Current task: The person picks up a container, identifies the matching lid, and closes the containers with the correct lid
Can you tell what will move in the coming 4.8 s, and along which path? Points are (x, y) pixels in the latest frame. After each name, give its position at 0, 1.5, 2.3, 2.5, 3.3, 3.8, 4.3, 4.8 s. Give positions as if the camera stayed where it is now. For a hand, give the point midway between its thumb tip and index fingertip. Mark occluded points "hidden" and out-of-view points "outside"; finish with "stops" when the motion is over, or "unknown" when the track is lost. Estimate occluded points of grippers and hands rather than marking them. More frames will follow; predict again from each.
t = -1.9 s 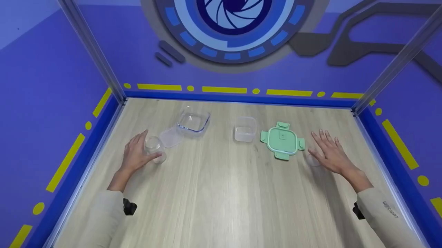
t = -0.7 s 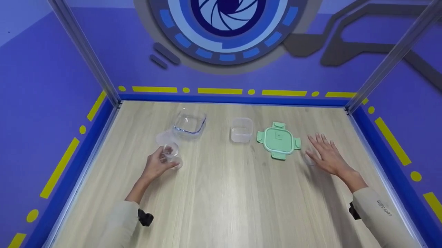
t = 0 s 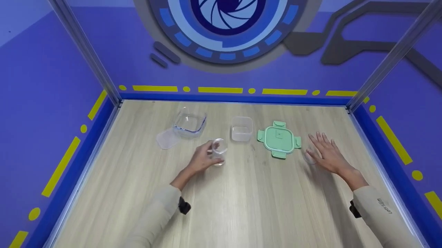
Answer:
clear cylindrical jar: (219, 152) (245, 155) (245, 155) (244, 155) (245, 155) (245, 155) (244, 153) (244, 151)
small round translucent lid: (311, 156) (311, 156) (311, 156) (310, 155) (305, 145) (300, 141) (287, 139) (269, 137)
left hand: (224, 155) (250, 158) (250, 158) (249, 158) (249, 158) (250, 159) (249, 156) (248, 155)
right hand: (310, 146) (314, 157) (314, 158) (314, 156) (307, 146) (301, 142) (287, 139) (269, 139)

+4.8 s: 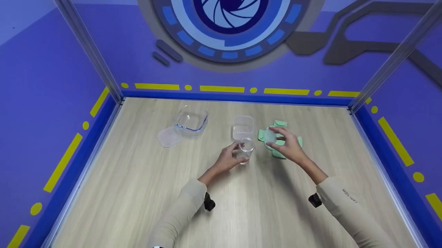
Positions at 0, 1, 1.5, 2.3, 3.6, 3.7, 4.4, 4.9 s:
small round translucent lid: (270, 136) (248, 143) stops
right hand: (270, 139) (247, 147) stops

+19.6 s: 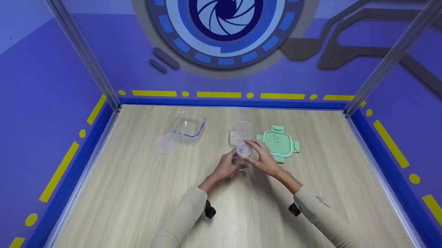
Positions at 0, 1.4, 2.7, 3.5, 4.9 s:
clear cylindrical jar: (242, 158) (141, 147) (135, 144) stops
small round translucent lid: (244, 149) (137, 141) (131, 136) stops
square glass container: (189, 127) (189, 127) (189, 127) (189, 126) (224, 160)
left hand: (248, 160) (147, 151) (158, 155) (181, 134) (212, 154)
right hand: (246, 152) (284, 156) (284, 156) (288, 158) (284, 157)

